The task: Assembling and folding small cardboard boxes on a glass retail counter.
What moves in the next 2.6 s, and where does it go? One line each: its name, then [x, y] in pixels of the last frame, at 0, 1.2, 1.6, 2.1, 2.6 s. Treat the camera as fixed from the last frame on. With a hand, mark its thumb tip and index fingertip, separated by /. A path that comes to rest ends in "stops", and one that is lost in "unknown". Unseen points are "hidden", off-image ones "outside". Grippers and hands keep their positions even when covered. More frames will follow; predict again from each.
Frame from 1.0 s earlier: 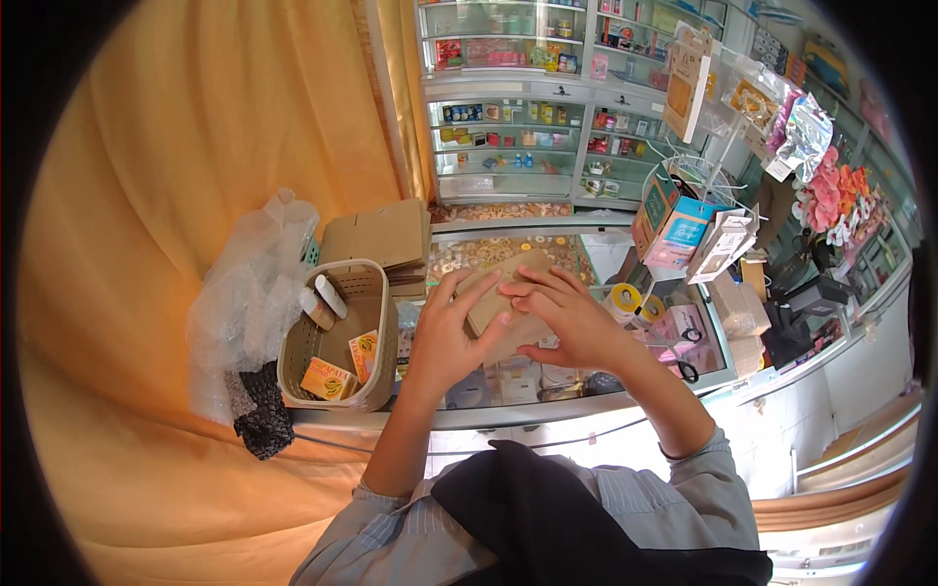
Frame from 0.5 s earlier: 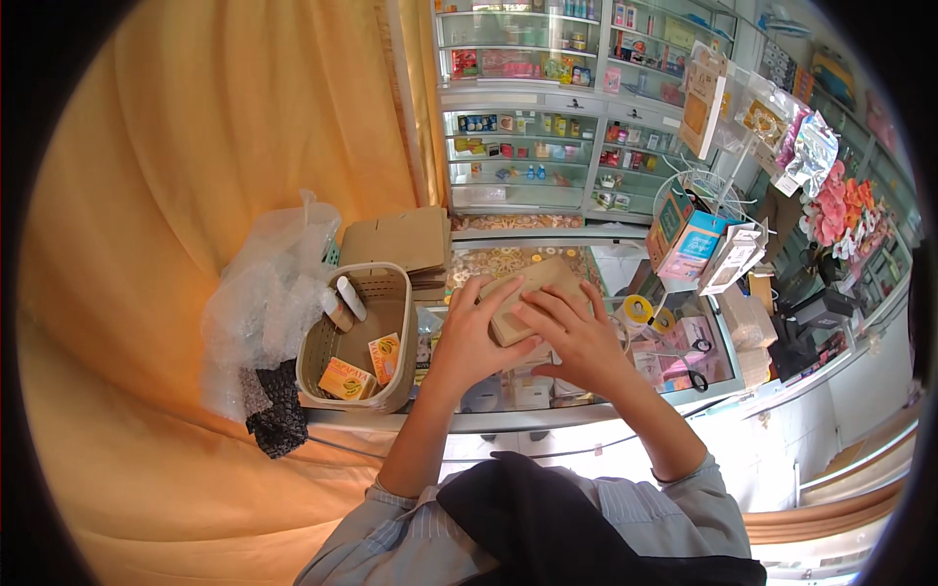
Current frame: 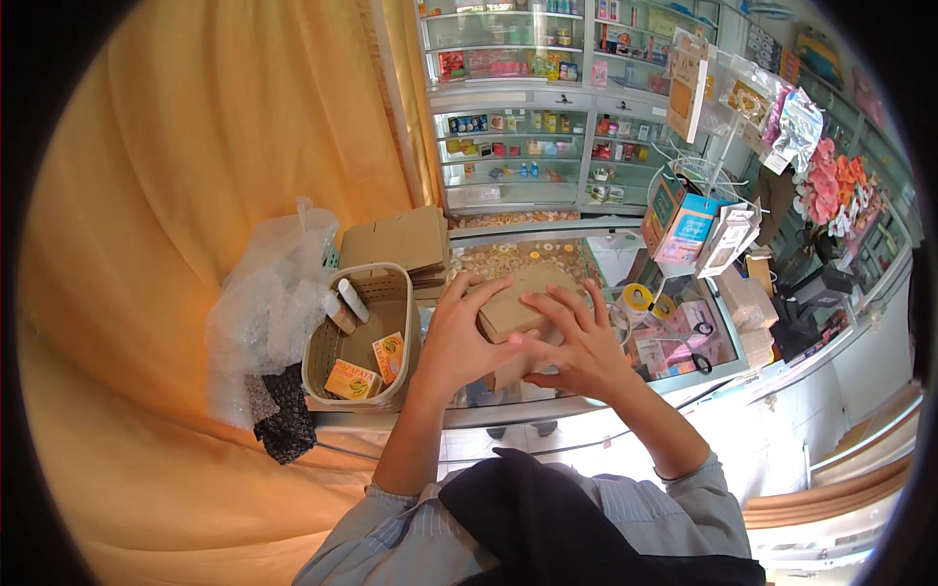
small brown cardboard box: [525, 308] [551, 349] [536, 327] [526, 330] [523, 329]
left hand: [522, 340]/[509, 282] [524, 348]/[500, 293] [508, 338]/[470, 295] [514, 344]/[504, 315] [494, 365]/[492, 322]
right hand: [538, 379]/[513, 343] [551, 339]/[563, 278] [534, 324]/[551, 299] [520, 323]/[535, 312] [523, 316]/[536, 274]

